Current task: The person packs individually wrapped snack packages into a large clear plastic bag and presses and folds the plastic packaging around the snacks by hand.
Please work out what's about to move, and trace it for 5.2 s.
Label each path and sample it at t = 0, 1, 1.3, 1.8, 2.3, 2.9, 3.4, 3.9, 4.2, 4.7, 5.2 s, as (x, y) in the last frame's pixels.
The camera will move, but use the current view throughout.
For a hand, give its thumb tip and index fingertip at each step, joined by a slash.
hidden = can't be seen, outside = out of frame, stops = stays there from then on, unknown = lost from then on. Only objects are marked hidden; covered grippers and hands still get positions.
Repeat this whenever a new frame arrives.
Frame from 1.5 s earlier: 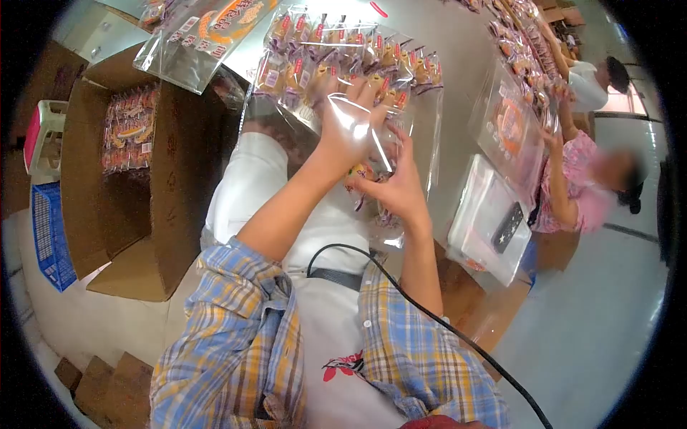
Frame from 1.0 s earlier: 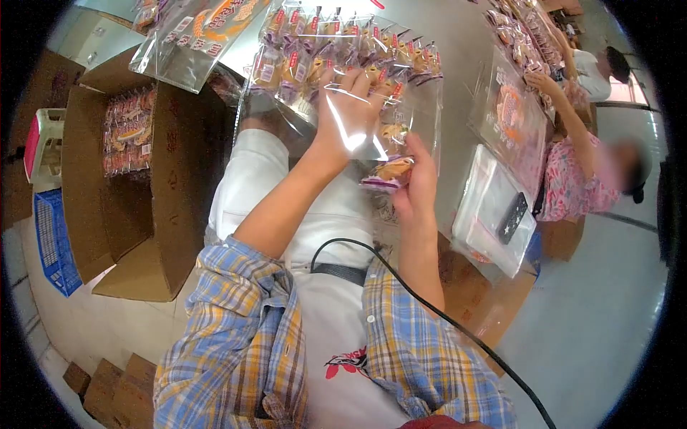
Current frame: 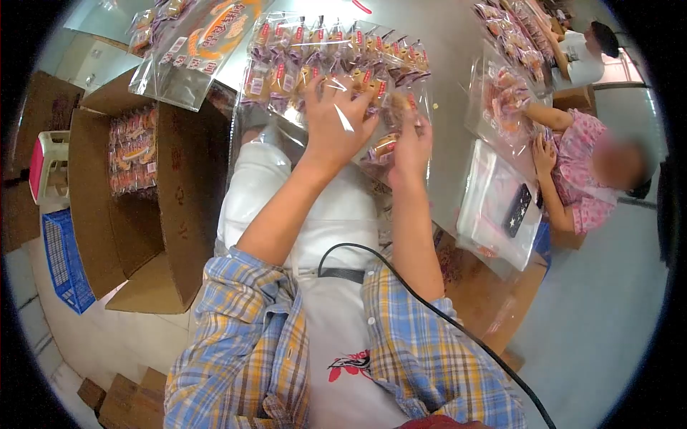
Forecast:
large clear plastic bag with rows of snacks: (333, 99) (333, 101) (334, 99) (337, 98) (340, 93) (340, 90) (338, 93) (341, 99) (340, 99) (351, 101) (348, 97)
purple-edged wrapped pastry: (382, 149) (376, 157) (378, 151) (386, 152) (404, 134) (402, 126) (401, 107) (415, 96) (423, 97) stops
purple-edged wrapped pastry: (403, 106) (389, 105) (386, 100) hidden hidden hidden hidden hidden (406, 94) (413, 97) (412, 93)
left hand: (376, 115)/(370, 91) (388, 116)/(404, 94) (392, 117)/(402, 94) (392, 121)/(399, 99) (396, 119)/(398, 100) (393, 141)/(413, 115) (394, 137)/(407, 110) (394, 127)/(416, 94) (392, 111)/(405, 96) (337, 108)/(345, 78) (337, 99)/(338, 79)
right hand: (408, 111)/(408, 113) (397, 138)/(412, 128) (397, 124)/(402, 129) (371, 161)/(397, 129) (405, 143)/(418, 135) (402, 147)/(419, 125) (416, 155)/(419, 159) (424, 162)/(423, 159) (427, 167)/(428, 166) (338, 190)/(336, 161) (368, 108)/(363, 86)

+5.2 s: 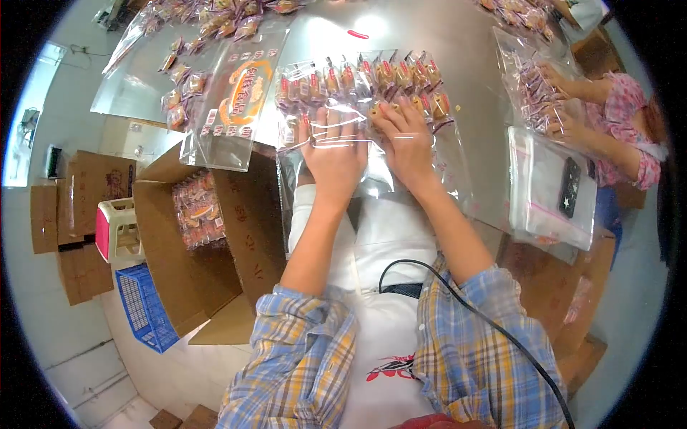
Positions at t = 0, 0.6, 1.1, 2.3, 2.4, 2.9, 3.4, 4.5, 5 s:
bunch of purple-edged wrapped pastries: hidden hidden hidden hidden hidden hidden hidden (421, 44) (363, 205)
left hand: (358, 134)/(352, 117) (351, 147)/(339, 120) (356, 136)/(353, 115) (340, 131)/(339, 103) (349, 135)/(353, 106) (381, 128)/(382, 109) (380, 127)/(380, 108) (386, 163)/(390, 152) (360, 236)/(334, 182)
right hand: (390, 133)/(377, 114) (389, 137)/(393, 104) (390, 131)/(389, 103) (390, 132)/(392, 103) (391, 132)/(393, 103) (396, 120)/(396, 100) (422, 31)/(428, 15) (452, 35)/(423, 39) (403, 203)/(382, 185)

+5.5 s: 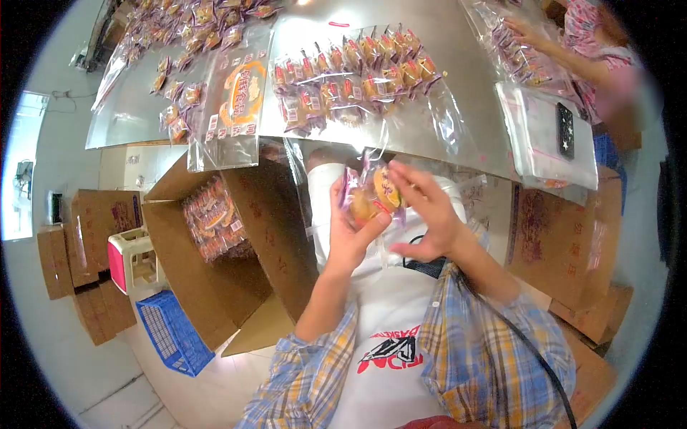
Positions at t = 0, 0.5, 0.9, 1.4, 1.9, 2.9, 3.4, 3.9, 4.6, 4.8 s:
large clear plastic bag with rows of snacks: (360, 104) (360, 104) (360, 104) (362, 101) (361, 102) (359, 100) (354, 95) (351, 92) (343, 90) (342, 90)
bunch of purple-edged wrapped pastries: (371, 193) (383, 188) (421, 181) (414, 175) (413, 134) (388, 90) (389, 83) (376, 82) (366, 73) (362, 69)
left hand: (385, 214)/(356, 171) (388, 200)/(378, 174) (400, 188)/(407, 173) (381, 135)/(383, 104) (380, 111)/(369, 74) (368, 109)/(365, 94) (357, 95)/(347, 83) (355, 94)/(343, 77) (364, 92)/(346, 65) (346, 88)/(341, 64)
right hand: (389, 234)/(394, 169) (386, 216)/(390, 176) (413, 204)/(430, 167) (411, 197)/(409, 162) (429, 126)/(416, 120) (386, 102)/(397, 80) (380, 93)/(391, 72) (363, 98)/(376, 73) (386, 88)/(368, 65) (384, 88)/(365, 65)

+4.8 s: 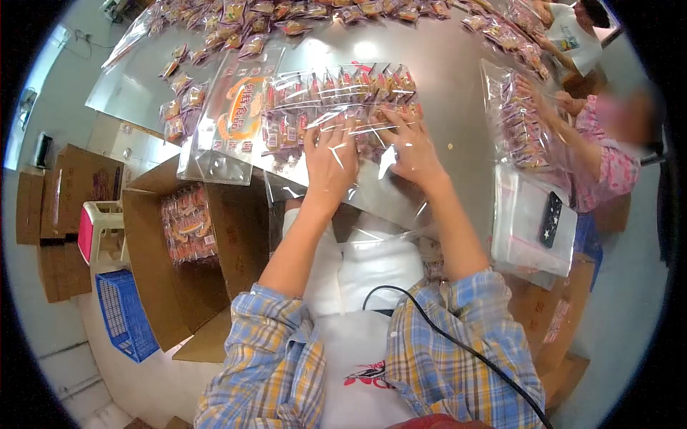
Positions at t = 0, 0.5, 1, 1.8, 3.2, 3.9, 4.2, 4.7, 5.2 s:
large clear plastic bag with rows of snacks: (346, 139) (339, 135) (342, 134) (344, 126) (347, 117) (353, 122) (356, 138) (355, 130) (353, 120)
bunch of purple-edged wrapped pastries: (371, 129) (360, 120) (352, 118) (357, 111) (342, 105) (349, 108) (350, 114) (351, 107) (347, 102)
left hand: (350, 144)/(352, 119) (352, 136)/(350, 111) (340, 137)/(339, 108) (345, 134)/(348, 105) (320, 119)/(318, 97) (326, 125)/(316, 92) (328, 141)/(308, 112) (338, 137)/(314, 109) (334, 129)/(317, 103)
right hand: (387, 152)/(376, 124) (375, 138)/(373, 112) (351, 136)/(356, 107) (367, 131)/(360, 101) (338, 123)/(338, 101) (345, 120)/(342, 102) (371, 145)/(373, 121) (354, 139)/(366, 109) (357, 123)/(352, 105)

